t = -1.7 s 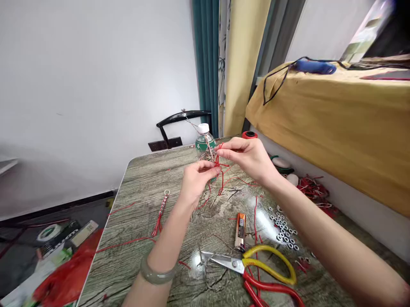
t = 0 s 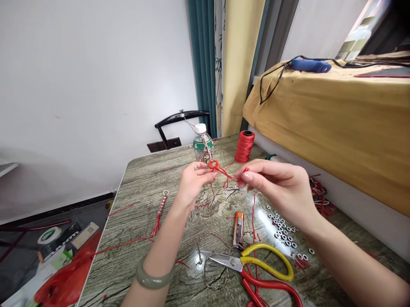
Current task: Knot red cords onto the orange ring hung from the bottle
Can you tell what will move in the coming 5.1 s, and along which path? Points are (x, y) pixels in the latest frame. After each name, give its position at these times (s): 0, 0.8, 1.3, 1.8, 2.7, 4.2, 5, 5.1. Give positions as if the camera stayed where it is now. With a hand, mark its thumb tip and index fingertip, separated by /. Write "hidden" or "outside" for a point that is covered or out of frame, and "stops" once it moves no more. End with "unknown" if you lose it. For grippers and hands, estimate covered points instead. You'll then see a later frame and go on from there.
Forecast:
orange ring: (214, 165) (214, 166) (212, 166) (212, 165) (202, 166) (210, 165) stops
red cord: (226, 175) (227, 193) (224, 199) (221, 200) (204, 186) (216, 183) (223, 181) (224, 180)
brown cord: (205, 241) (205, 241) (205, 241) (205, 241) (205, 241) (178, 119) (196, 166) (220, 157)
left hand: (218, 174)/(210, 166) (215, 173)/(219, 174) (217, 174)/(218, 174) (215, 171)/(216, 172) (205, 173)/(203, 175) (213, 172)/(213, 174) (218, 169)/(217, 170) (218, 170)/(217, 171)
right hand: (244, 177)/(238, 180) (244, 226)/(237, 225) (236, 237)/(228, 235) (233, 245)/(226, 237) (254, 169)/(251, 168) (180, 79)/(168, 80) (221, 125)/(214, 124) (234, 146)/(229, 143)

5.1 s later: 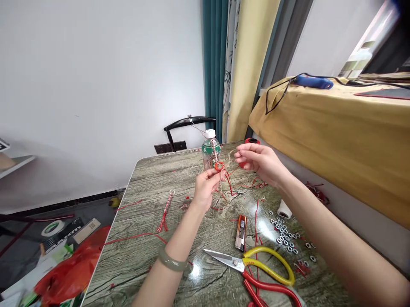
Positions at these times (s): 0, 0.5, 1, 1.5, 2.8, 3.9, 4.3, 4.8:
red cord: (229, 182) (230, 182) (220, 191) (223, 188) (219, 188) (217, 189) (225, 194) (229, 194)
brown cord: (228, 160) (232, 169) (237, 169) (218, 200) (219, 197) (218, 200) (214, 193) (217, 196)
left hand: (224, 173)/(223, 173) (222, 172)/(223, 175) (223, 173)/(222, 176) (223, 174)/(225, 176) (223, 177)/(221, 179) (219, 172)/(217, 176) (204, 176)/(208, 175) (226, 182)/(227, 187)
right hand: (240, 151)/(236, 149) (241, 154)/(236, 152) (259, 151)/(256, 147) (224, 173)/(216, 174) (222, 185)/(218, 184) (218, 189)/(217, 189) (222, 186)/(224, 190) (225, 185)/(226, 191)

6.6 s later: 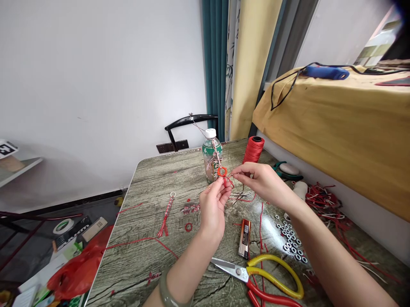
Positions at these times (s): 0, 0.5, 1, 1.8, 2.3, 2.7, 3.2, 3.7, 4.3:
orange ring: (222, 171) (220, 171) (221, 171) (222, 172) (222, 172) (222, 171) (222, 171) (219, 169) (212, 159)
red cord: (230, 185) (227, 191) (225, 193) (228, 186) (229, 188) (226, 193) (228, 196) (224, 195) (217, 183)
brown cord: (234, 184) (233, 175) (229, 187) (237, 187) (232, 200) (233, 196) (232, 193) (229, 190) hidden
left hand: (222, 180)/(226, 180) (224, 180)/(224, 180) (226, 179)/(225, 181) (226, 179)/(225, 183) (226, 179)/(225, 184) (226, 179)/(225, 182) (226, 178)/(228, 180) (221, 174)/(223, 176) (214, 161)/(215, 163)
right hand: (237, 175)/(231, 176) (239, 170)/(238, 170) (231, 186)/(230, 183) (243, 184)/(244, 187) (243, 196)/(246, 199) (241, 197)/(241, 198) (237, 175)/(229, 172) (224, 140)/(217, 136) (214, 147)/(216, 146)

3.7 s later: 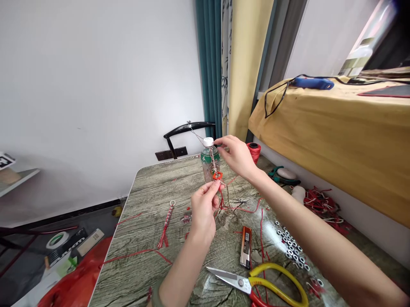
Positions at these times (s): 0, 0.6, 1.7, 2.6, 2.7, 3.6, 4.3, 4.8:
orange ring: (217, 177) (210, 167) (222, 179) (225, 196) stops
red cord: (222, 202) (216, 191) (228, 199) (233, 206) (233, 206) (229, 202) (228, 216) (224, 224)
brown cord: (227, 198) hidden hidden hidden hidden hidden (222, 211) (220, 211)
left hand: (219, 181)/(221, 184) (212, 170)/(213, 170) (225, 182)/(225, 188) (229, 199)/(228, 203) (230, 199)/(230, 203) (229, 204)/(228, 203) (227, 210)/(225, 205) (222, 197)/(222, 198)
right hand: (221, 148)/(214, 144) (212, 155)/(214, 153) (202, 134)/(206, 141) (226, 180)/(216, 174) (226, 181)/(216, 175) (233, 203)/(226, 200) (230, 202)/(234, 209) (225, 204)/(233, 210)

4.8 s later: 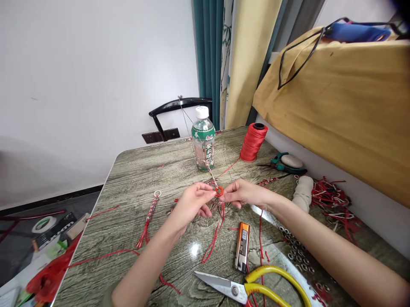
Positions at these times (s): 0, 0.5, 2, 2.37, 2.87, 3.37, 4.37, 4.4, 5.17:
orange ring: (219, 192) (213, 195) (189, 160) (193, 160) (198, 163) (197, 169) (207, 192) (207, 192) (213, 196)
red cord: (218, 225) (215, 229) (199, 184) (199, 188) (205, 187) (205, 190) (215, 204) (215, 204) (218, 213)
brown cord: (214, 208) hidden (192, 183) (182, 192) (197, 190) (198, 192) (208, 210) (209, 210) (203, 206)
left hand: (216, 192)/(217, 191) (220, 204)/(219, 207) (185, 163)/(188, 160) (190, 164)/(193, 161) (197, 167)/(199, 165) (197, 174)/(199, 173) (212, 199)/(212, 200) (213, 199)/(212, 201) (201, 205)/(199, 212)
right hand: (220, 199)/(229, 207) (221, 208)/(218, 216) (239, 206)/(238, 180) (174, 267)/(176, 215) (198, 256)/(208, 206) (187, 246)/(185, 240) (217, 208)/(208, 216) (217, 208)/(208, 217) (216, 213)/(212, 223)

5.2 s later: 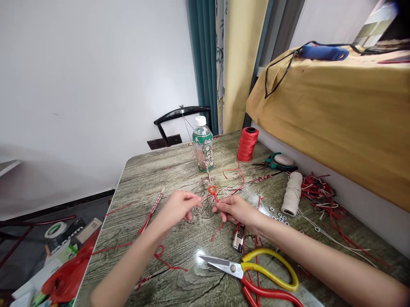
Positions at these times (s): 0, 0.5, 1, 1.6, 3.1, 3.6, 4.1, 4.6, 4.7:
red cord: (217, 206) (219, 208) (226, 203) (218, 200) stops
left hand: (202, 197)/(201, 204) (220, 200)/(216, 202) (219, 200)/(218, 202) (212, 216)/(213, 213) (177, 218)/(184, 206) (193, 216)/(193, 199) (209, 212)/(217, 201) (220, 212)/(225, 193) (220, 212)/(225, 193)
right hand: (215, 204)/(212, 214) (221, 208)/(220, 212) (262, 199)/(260, 200) (238, 210)/(224, 203) (245, 200)/(234, 195) (239, 202)/(230, 189) (240, 192)/(230, 185) (248, 174)/(247, 178) (248, 172)/(247, 175)

